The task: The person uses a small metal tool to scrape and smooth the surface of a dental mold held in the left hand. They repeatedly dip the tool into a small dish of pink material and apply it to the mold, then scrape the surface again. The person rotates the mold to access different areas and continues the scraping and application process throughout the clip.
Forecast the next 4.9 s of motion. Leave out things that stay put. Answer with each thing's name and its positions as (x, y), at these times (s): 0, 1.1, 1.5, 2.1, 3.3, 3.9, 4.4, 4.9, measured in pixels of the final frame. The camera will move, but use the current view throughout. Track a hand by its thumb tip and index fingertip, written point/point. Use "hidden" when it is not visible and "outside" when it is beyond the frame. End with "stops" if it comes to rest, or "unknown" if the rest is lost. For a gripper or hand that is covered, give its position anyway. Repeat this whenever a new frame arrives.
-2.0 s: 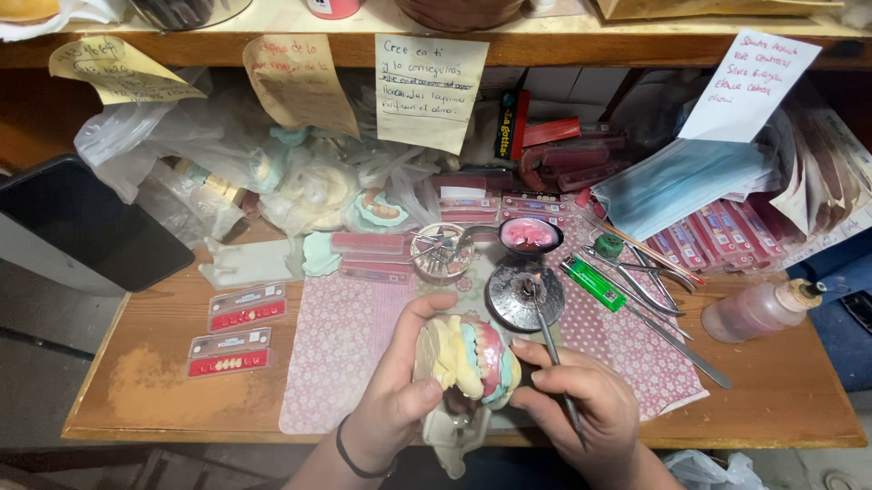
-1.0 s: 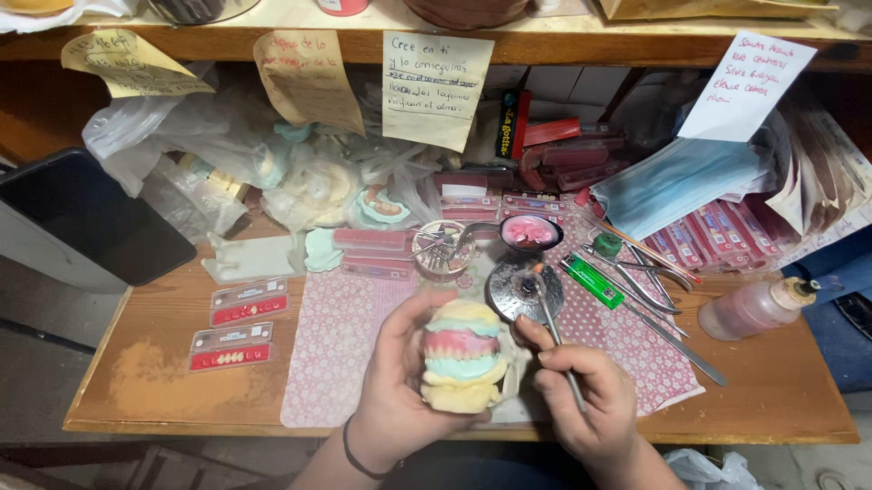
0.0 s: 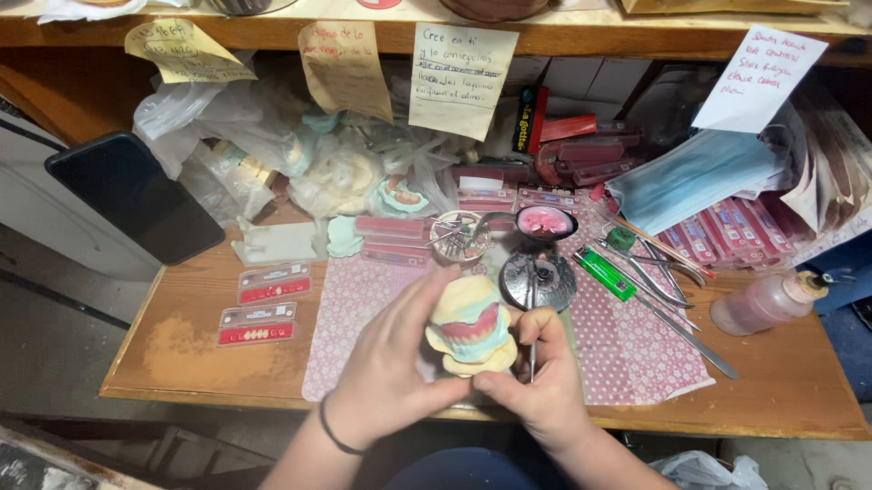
dental molds on a white hinged articulator: (471, 327) (416, 317) (415, 317) (471, 385) (423, 283) (415, 286) stops
thin double-ended metal wax spatula: (531, 327) (518, 341) (520, 347) (566, 320) (618, 297) (623, 309) (621, 311) (533, 408)
left hand: (478, 383)/(453, 275) (391, 262)/(375, 228) (395, 261)/(383, 241) (311, 278)/(430, 323) (454, 311)/(463, 304) (444, 305)/(449, 291) stops
right hand: (483, 380)/(528, 345) (471, 421)/(510, 374) (469, 424)/(511, 385) (594, 433)/(591, 364) (623, 290)/(596, 270) (616, 302)/(593, 293) (620, 305)/(597, 284) (511, 397)/(536, 407)

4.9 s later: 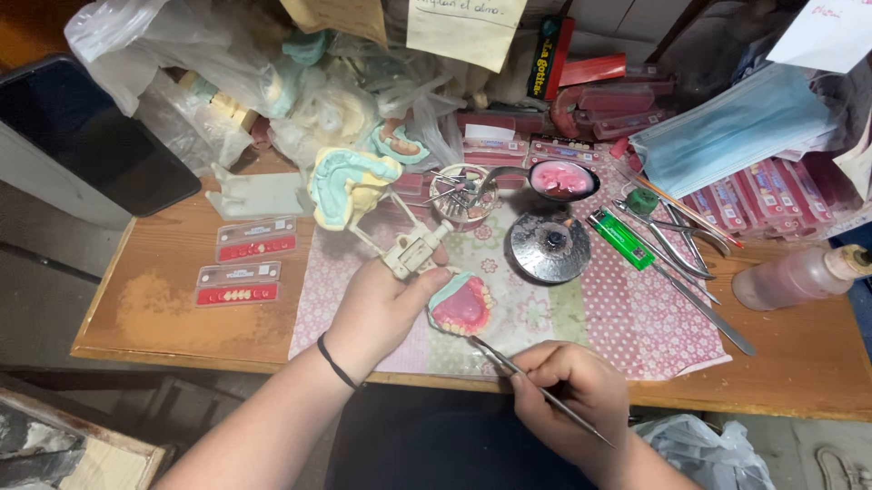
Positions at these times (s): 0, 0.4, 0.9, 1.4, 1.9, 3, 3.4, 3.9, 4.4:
thin double-ended metal wax spatula: (538, 389) (531, 389) (522, 397) (518, 377) (533, 379) (522, 377) (520, 380) (530, 381) (517, 377)
right hand: (515, 377)/(542, 389) (504, 375)/(535, 392) (498, 378)/(518, 395) (495, 359)/(522, 382) (508, 363)/(528, 382) (497, 358)/(524, 384) (496, 357)/(524, 385) (503, 355)/(532, 382) (489, 361)/(517, 382)

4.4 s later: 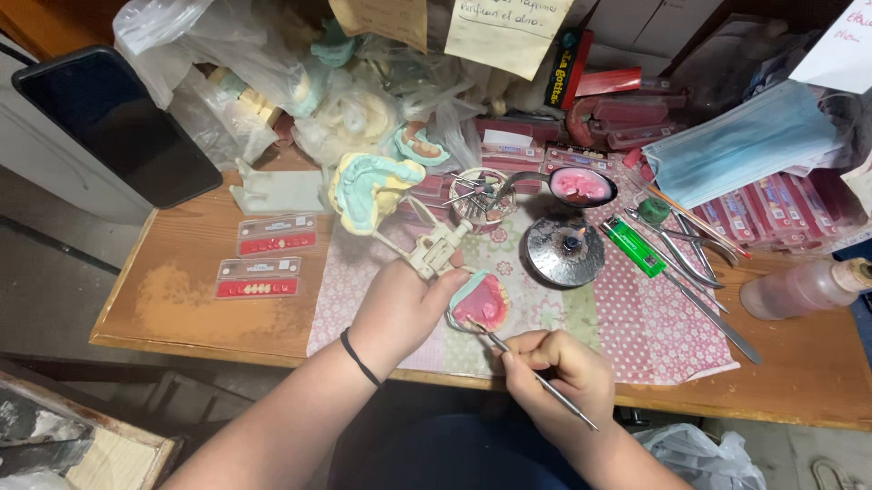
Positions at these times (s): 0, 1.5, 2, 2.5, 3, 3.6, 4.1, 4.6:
thin double-ended metal wax spatula: (534, 374) (532, 327) (497, 313) (572, 312) (723, 188) (680, 165) (674, 157) (677, 155)
right hand: (507, 358)/(534, 379) (498, 314)/(505, 319) (477, 319)/(489, 319) (529, 312)/(551, 320) (670, 161)/(717, 148) (675, 150)/(687, 137) (663, 146)/(676, 134) (663, 143)/(673, 135)

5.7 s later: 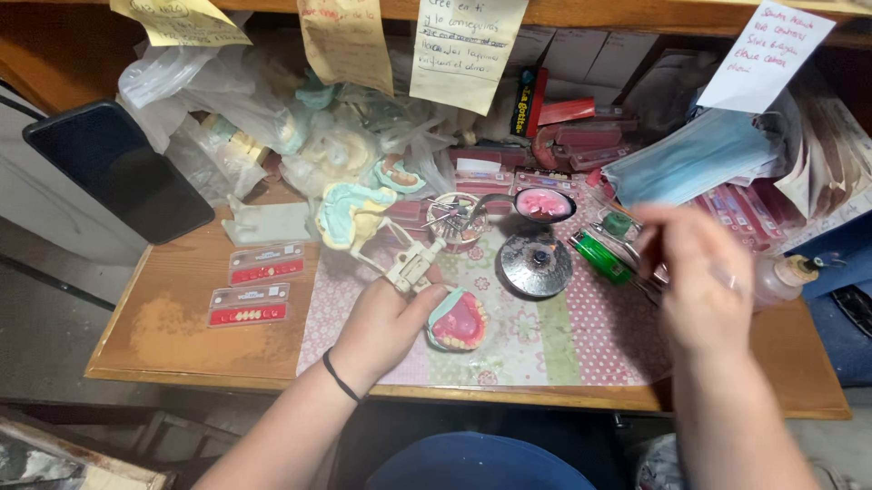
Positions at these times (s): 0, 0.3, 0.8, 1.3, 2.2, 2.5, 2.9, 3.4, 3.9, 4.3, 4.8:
dental molds on a white hinged articulator: (411, 265) (430, 253) (469, 251) (455, 222) (437, 230) (430, 258) (428, 262) (432, 265) stops
thin double-ended metal wax spatula: (688, 259) (554, 324) (528, 316) (638, 186) (659, 265) (611, 286) (607, 292) (611, 291) (558, 331) stops
left hand: (440, 287)/(443, 280) (456, 276)/(466, 283) (495, 282)/(493, 285) (483, 252)/(492, 242) (466, 252)/(477, 242) (453, 283)/(460, 274) (452, 283)/(459, 279) (456, 288)/(462, 281) (458, 286)/(472, 283) (456, 287)/(468, 275) (457, 290)/(467, 275)
right hand: (676, 220)/(635, 215) (519, 339)/(523, 334) (506, 318)/(520, 334) (590, 206)/(622, 191) (619, 249)/(609, 237) (602, 277)/(582, 268) (603, 282)/(584, 275) (614, 282)/(585, 268) (561, 320)/(537, 324) (554, 320)/(534, 324) (550, 315)/(530, 322)

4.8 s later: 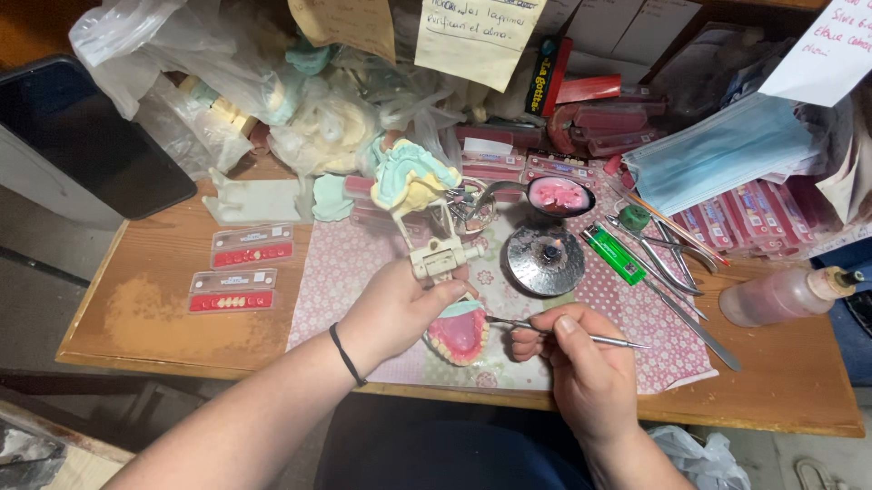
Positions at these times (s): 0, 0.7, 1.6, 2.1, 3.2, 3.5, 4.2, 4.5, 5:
thin double-ended metal wax spatula: (565, 332) (556, 351) (564, 325) (562, 327) (544, 390) (544, 386) (531, 391) (528, 383) (582, 363)
left hand: (460, 286)/(472, 269) (461, 284)/(473, 266) (462, 287)/(472, 276) (461, 285)/(473, 279) (456, 279)/(470, 288) (455, 279)/(465, 290) (455, 280)/(468, 290) (456, 280)/(472, 293) (455, 281)/(467, 281)
right hand: (562, 320)/(538, 325) (545, 344)/(522, 342) (559, 312)/(540, 319) (552, 313)/(531, 319) (528, 368)/(509, 363) (526, 363)/(507, 361) (507, 366)/(495, 365) (507, 365)/(495, 364) (570, 354)/(540, 347)

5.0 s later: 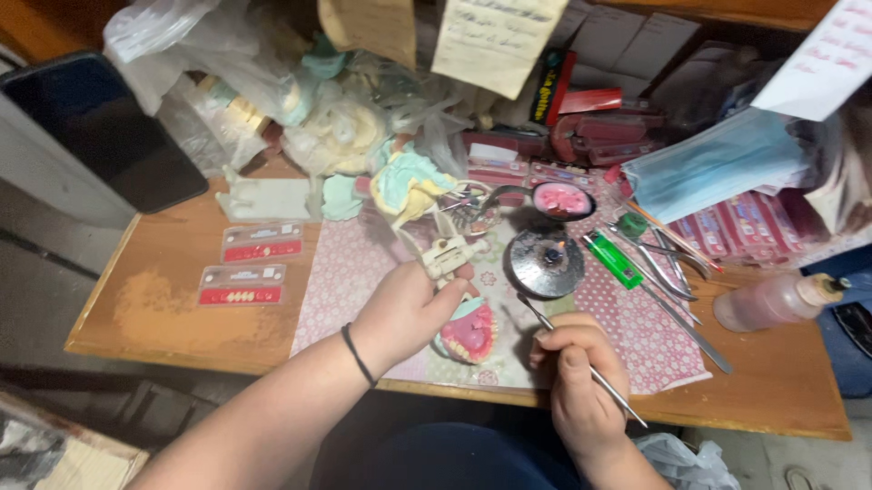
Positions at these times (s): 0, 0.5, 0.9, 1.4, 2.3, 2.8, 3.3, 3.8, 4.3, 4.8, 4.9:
thin double-ended metal wax spatula: (583, 361) (651, 349) (630, 327) (634, 337) stops
flat metal wax knife: (687, 328) (687, 328) (687, 328) (681, 314) (621, 344) (529, 339) (528, 339) (527, 339) (521, 344) stops
right hand: (573, 351)/(542, 345) (612, 347)/(600, 318) (637, 326)/(633, 316) (695, 350)/(693, 330) (618, 348)/(606, 332) (524, 351)/(520, 327) (524, 352)/(516, 327) (524, 354)/(516, 329) (517, 353)/(511, 326) (516, 353)/(508, 330) (512, 351)/(508, 334)

